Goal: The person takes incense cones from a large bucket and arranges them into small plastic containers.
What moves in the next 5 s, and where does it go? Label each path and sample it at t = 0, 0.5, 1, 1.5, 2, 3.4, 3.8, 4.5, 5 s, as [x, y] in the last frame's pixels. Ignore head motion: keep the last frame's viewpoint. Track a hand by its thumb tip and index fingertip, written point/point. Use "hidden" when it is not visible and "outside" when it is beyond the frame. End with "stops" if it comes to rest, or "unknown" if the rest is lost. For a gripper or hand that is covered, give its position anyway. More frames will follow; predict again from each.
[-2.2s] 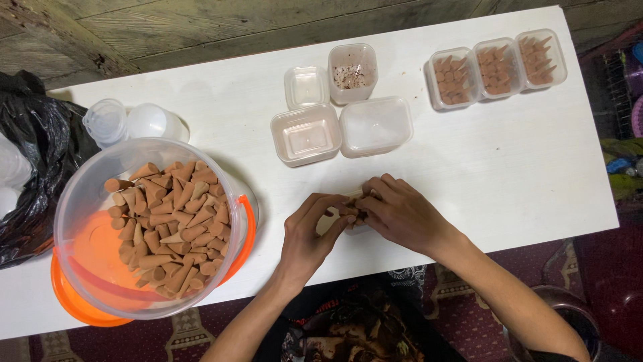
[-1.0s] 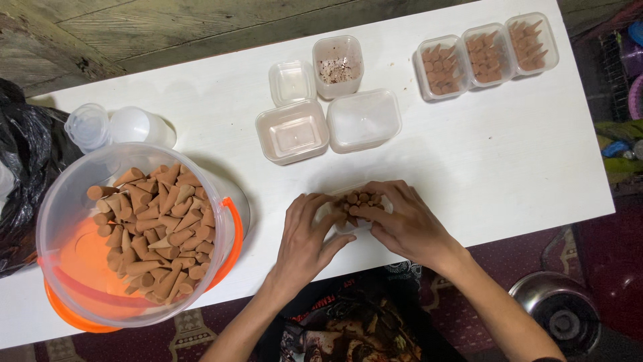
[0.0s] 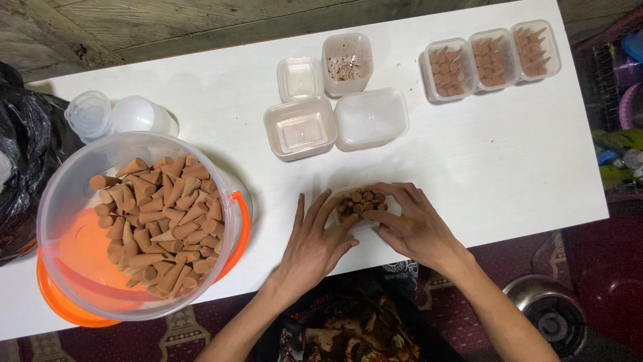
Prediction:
left hand: [360, 240]/[358, 217] [357, 243]/[354, 217] [352, 242]/[340, 203] [359, 237]/[337, 181] [356, 235]/[337, 183] [353, 239]/[331, 185] [351, 254]/[320, 192] [139, 341]/[65, 336] [44, 252]/[55, 251]
right hand: [380, 219]/[366, 220] [377, 218]/[364, 218] [370, 219]/[359, 214] [361, 223]/[360, 226] [356, 220]/[356, 216] [398, 189]/[384, 181] [403, 188]/[388, 177] [318, 191]/[319, 160] [208, 225]/[199, 210]

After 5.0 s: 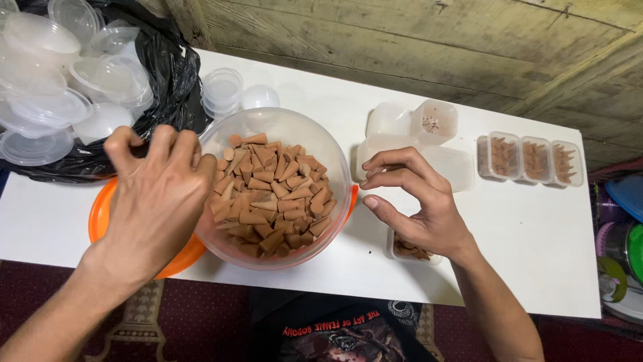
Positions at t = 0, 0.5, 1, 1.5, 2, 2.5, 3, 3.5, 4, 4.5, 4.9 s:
left hand: [180, 181]/[190, 183] [227, 166]/[227, 170] [234, 165]/[226, 175] [234, 167]/[224, 177] [224, 186]/[224, 192] [223, 180]/[239, 184] [211, 177]/[244, 161] [199, 176]/[236, 158] [240, 194]/[245, 197] [269, 199]/[275, 207] [272, 198]/[279, 203]
right hand: [368, 199]/[365, 186] [339, 175]/[335, 165] [334, 168]/[332, 160] [330, 169]/[328, 162] [331, 169]/[329, 152] [337, 162]/[322, 170] [327, 171]/[281, 146] [320, 164]/[283, 148] [335, 159]/[305, 156] [339, 153]/[306, 154] [330, 181]/[333, 195]

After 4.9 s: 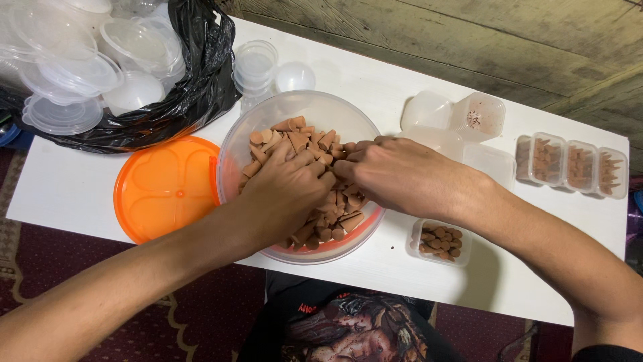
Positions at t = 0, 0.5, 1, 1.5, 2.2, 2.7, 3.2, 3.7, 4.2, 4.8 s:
brown incense cone: hidden hidden [324, 196] [368, 186] [462, 252] [479, 254] [453, 239] [447, 234] [441, 233] [440, 238]
brown incense cone: hidden hidden [366, 181] [398, 181] [472, 218] [499, 244] [463, 251] [455, 242] [453, 242] hidden
left hand: [305, 184]/[313, 191] [294, 195]/[312, 179] [313, 205]/[328, 190] [359, 196]/[368, 181] [458, 270]/[446, 249] [476, 262]/[476, 254] [449, 239]/[453, 233] [443, 235]/[448, 228] [437, 233]/[443, 227] [433, 235]/[440, 230]
right hand: [371, 173]/[373, 188] [373, 174]/[353, 177] [376, 190]/[352, 175] [405, 195]/[395, 167] [476, 233]/[471, 203] [503, 255]/[520, 238] [460, 258]/[462, 252] [459, 257]/[455, 252] [456, 260]/[451, 255] [463, 261]/[459, 258]

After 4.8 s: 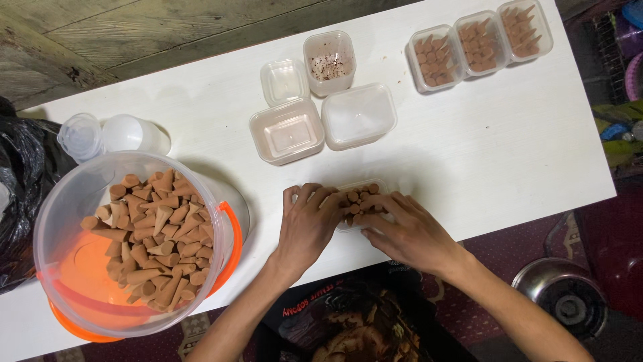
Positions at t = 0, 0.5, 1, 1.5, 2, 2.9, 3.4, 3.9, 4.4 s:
left hand: [342, 209]/[343, 202] [343, 224]/[334, 211] [341, 225]/[335, 209] [340, 226]/[334, 207] [338, 225]/[333, 207] [338, 226]/[335, 210] [326, 249]/[317, 218] [187, 348]/[161, 341] [92, 285]/[67, 253]
right hand: [366, 228]/[362, 226] [351, 208]/[349, 200] [352, 210]/[346, 205] [344, 205]/[345, 197] [339, 202]/[349, 196] [340, 203]/[340, 198] [366, 191]/[356, 188] [321, 192]/[304, 194] [144, 208]/[132, 210]

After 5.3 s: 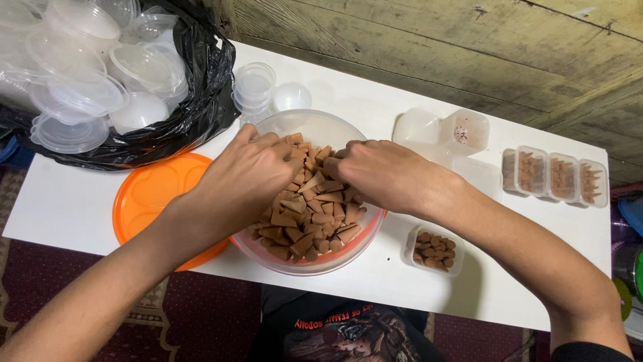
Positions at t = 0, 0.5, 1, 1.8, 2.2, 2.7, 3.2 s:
left hand: [263, 174]/[296, 158] [290, 177]/[300, 171] [286, 176]/[295, 173] [290, 180]/[299, 175] [283, 182]/[295, 166] [271, 183]/[281, 172] [294, 171]/[309, 155]
right hand: [363, 171]/[358, 180] [365, 164]/[356, 162] [334, 180]/[329, 174] [342, 178]/[338, 169] [322, 201]/[320, 195] [316, 196]/[310, 186] [338, 197]/[328, 189]

